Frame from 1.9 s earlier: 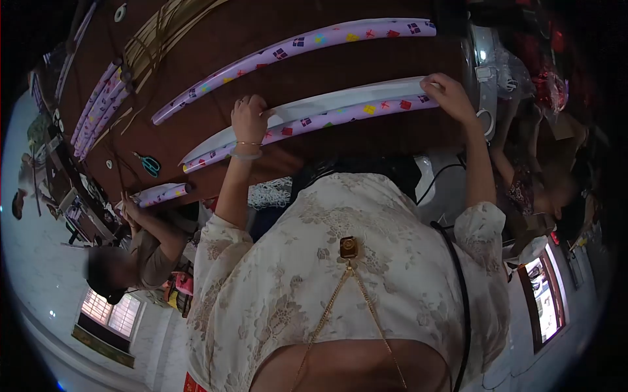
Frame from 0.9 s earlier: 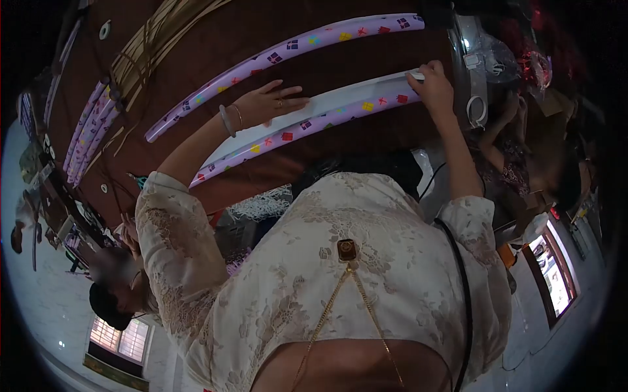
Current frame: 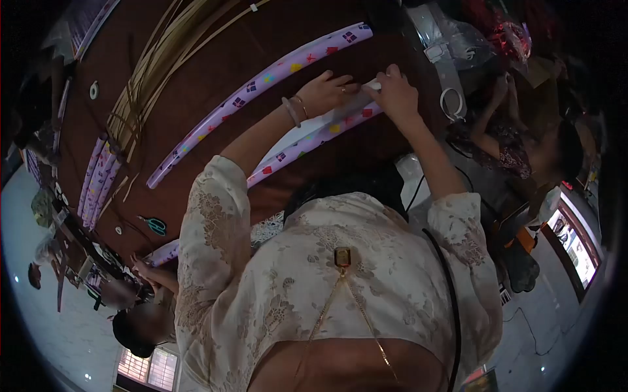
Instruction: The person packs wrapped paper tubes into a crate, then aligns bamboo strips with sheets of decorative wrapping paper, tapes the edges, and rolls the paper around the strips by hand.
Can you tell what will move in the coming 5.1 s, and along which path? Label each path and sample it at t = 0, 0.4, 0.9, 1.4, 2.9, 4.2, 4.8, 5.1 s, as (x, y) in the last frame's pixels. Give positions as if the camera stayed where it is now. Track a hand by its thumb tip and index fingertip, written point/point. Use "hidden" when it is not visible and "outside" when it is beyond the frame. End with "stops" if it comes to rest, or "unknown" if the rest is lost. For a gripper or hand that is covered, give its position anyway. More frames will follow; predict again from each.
purple patterned wrapping paper roll: (302, 140) (310, 137) (311, 136) (317, 134) (333, 130) (265, 155) (278, 154) (271, 150)
white tape roll: (374, 85) (412, 77) (414, 74) (417, 74) hidden hidden (412, 66) (414, 64)
left hand: (338, 99)/(347, 93) (338, 104)/(349, 95) (341, 103)/(358, 94) (363, 97)/(372, 88) (382, 77)/(382, 75) (380, 78)/(380, 63) (221, 170)/(218, 164) (216, 191)/(215, 186)
right hand: (370, 88)/(382, 81) (401, 77)/(413, 75) (402, 72)/(416, 70) (404, 72)/(417, 72) (397, 81)/(395, 76) (397, 73)/(392, 62) (398, 63)/(423, 31) (405, 54)/(410, 34)

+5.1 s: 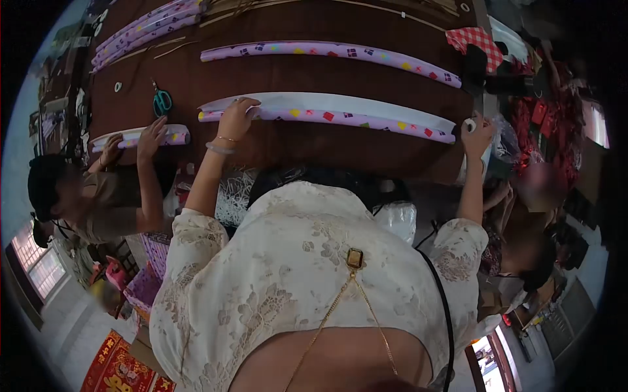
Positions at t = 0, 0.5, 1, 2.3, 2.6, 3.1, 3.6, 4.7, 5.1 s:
purple patterned wrapping paper roll: (329, 112) (335, 117) (334, 120) (324, 107) (323, 103) (333, 112) (338, 116) (312, 109) (328, 106)
left hand: (254, 109)/(257, 104) (340, 97)/(330, 94) (334, 100)/(326, 95) (221, 101)/(217, 94) (222, 101)/(219, 94) (219, 101)/(217, 93) (222, 103)/(220, 94) (219, 100)/(216, 94) (216, 97)/(214, 95)
right hand: (462, 120)/(475, 109) (371, 98)/(372, 97) (445, 116)/(445, 118) (219, 103)/(221, 99) (218, 99)/(221, 96) (222, 103)/(225, 99) (223, 101)/(226, 97) (217, 99)/(221, 96) (251, 82)/(257, 81)

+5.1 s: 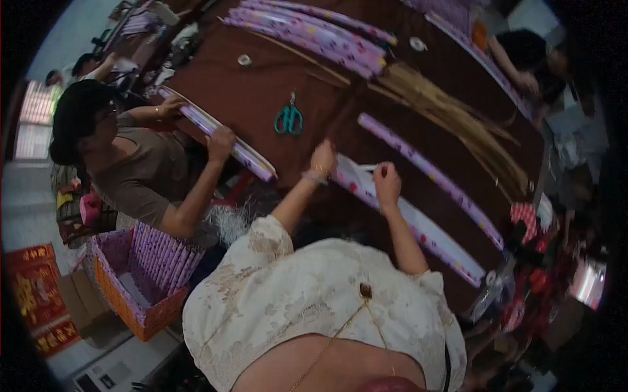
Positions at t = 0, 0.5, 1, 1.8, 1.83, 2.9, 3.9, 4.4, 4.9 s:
purple patterned wrapping paper roll: (410, 218) (410, 222) (417, 230) (436, 243) (436, 243) (416, 235) stops
white tape backing strip: (367, 168) (482, 278) (481, 279) (489, 255) (487, 255) hidden hidden hidden hidden
left hand: (331, 151)/(330, 148) (332, 153)/(328, 144) (404, 206)/(407, 204) (414, 211)/(403, 199) (414, 212)/(403, 199) (416, 213)/(402, 197) (421, 215)/(409, 203) stops
right hand: (378, 166)/(380, 168) (496, 287)/(494, 285) (489, 289)/(485, 287) (470, 266)/(476, 263) (469, 263)/(474, 261) (491, 291)/(492, 291) (436, 232)/(431, 221) (445, 233)/(443, 228) (424, 250)/(427, 237)

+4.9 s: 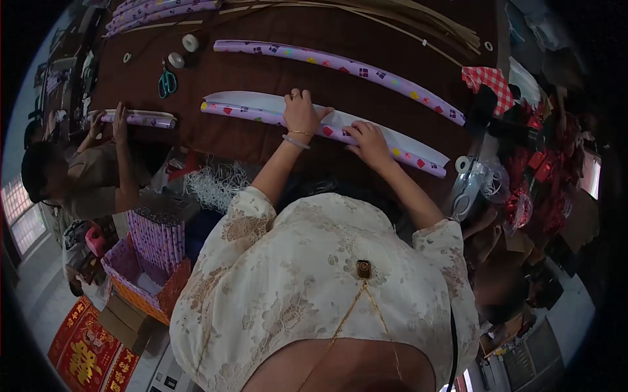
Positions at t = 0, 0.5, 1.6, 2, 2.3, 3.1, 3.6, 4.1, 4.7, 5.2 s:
purple patterned wrapping paper roll: (329, 127) (310, 121) (312, 122) (317, 119) (313, 121) (309, 130) (309, 121) (346, 131) (400, 155) (323, 124)
white tape roll: (190, 43) (190, 43) (156, 64) (139, 68) (145, 68) stops
pair of white tape rolls: hidden hidden hidden (105, 10) (105, 10) (131, 34) (163, 3) (473, 137) (500, 164) (484, 152)
left hand: (329, 109)/(306, 99) (181, 110)/(164, 125) (170, 64)/(153, 60) (130, 60)/(125, 63) (147, 34)/(131, 57) (142, 38)/(137, 37) (151, 22)/(171, 6) (448, 143)/(449, 131) (481, 165)/(485, 163) (264, 122)/(265, 105)
right hand: (350, 148)/(346, 131) (348, 150)/(346, 132) (354, 152)/(348, 132) (357, 155)/(352, 134) (354, 152)/(350, 130) (360, 148)/(356, 139) (352, 153)/(350, 133) (348, 142)/(347, 135) (374, 137)/(370, 125) (348, 143)/(347, 130)

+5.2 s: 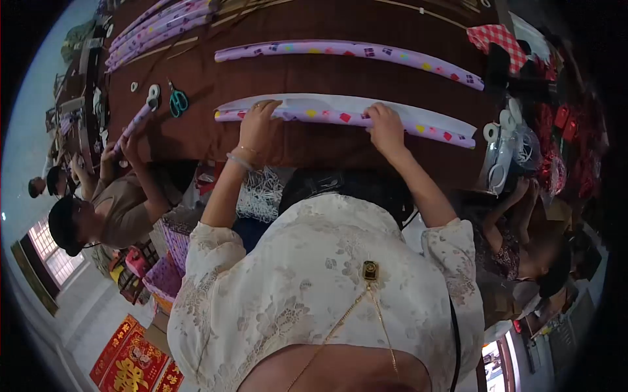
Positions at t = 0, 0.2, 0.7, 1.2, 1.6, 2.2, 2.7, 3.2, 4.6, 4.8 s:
purple patterned wrapping paper roll: (341, 113) (334, 112) (333, 114) (328, 113) (325, 113) (326, 113) (328, 114) (323, 113) (342, 116) (344, 116)
left hand: (282, 120)/(279, 103) (269, 122)/(268, 103) (265, 124)/(265, 115) stops
right hand: (371, 128)/(367, 115) (374, 129)/(371, 116) (375, 130)/(373, 117) (361, 114)/(362, 103) (353, 106)/(349, 94) (356, 101)/(351, 96) (368, 110)/(361, 103) (355, 104)/(350, 97) (402, 103)/(402, 94) (370, 110)/(370, 96)

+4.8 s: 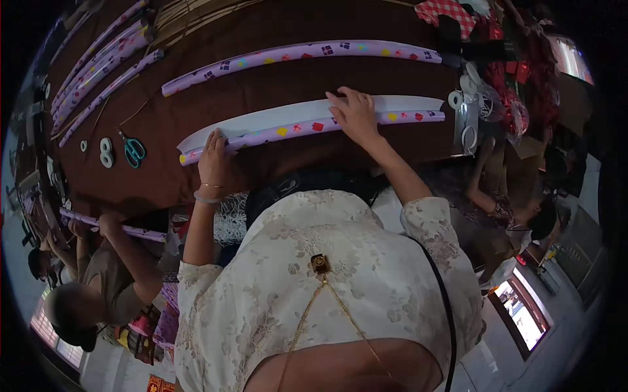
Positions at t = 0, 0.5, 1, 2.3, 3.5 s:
purple patterned wrapping paper roll: (309, 122) (309, 124) (313, 125) (250, 146) (250, 146)
thin bamboo strip: hidden outside outside (263, 209) (250, 117)
left hand: (231, 154)/(223, 139) (232, 156)/(224, 139) (229, 155)/(224, 138) (280, 183)/(305, 174) (187, 136)/(184, 136)
right hand: (335, 109)/(331, 95) (380, 74)/(382, 69) outside (315, 180)/(318, 178) (342, 105)/(349, 103)

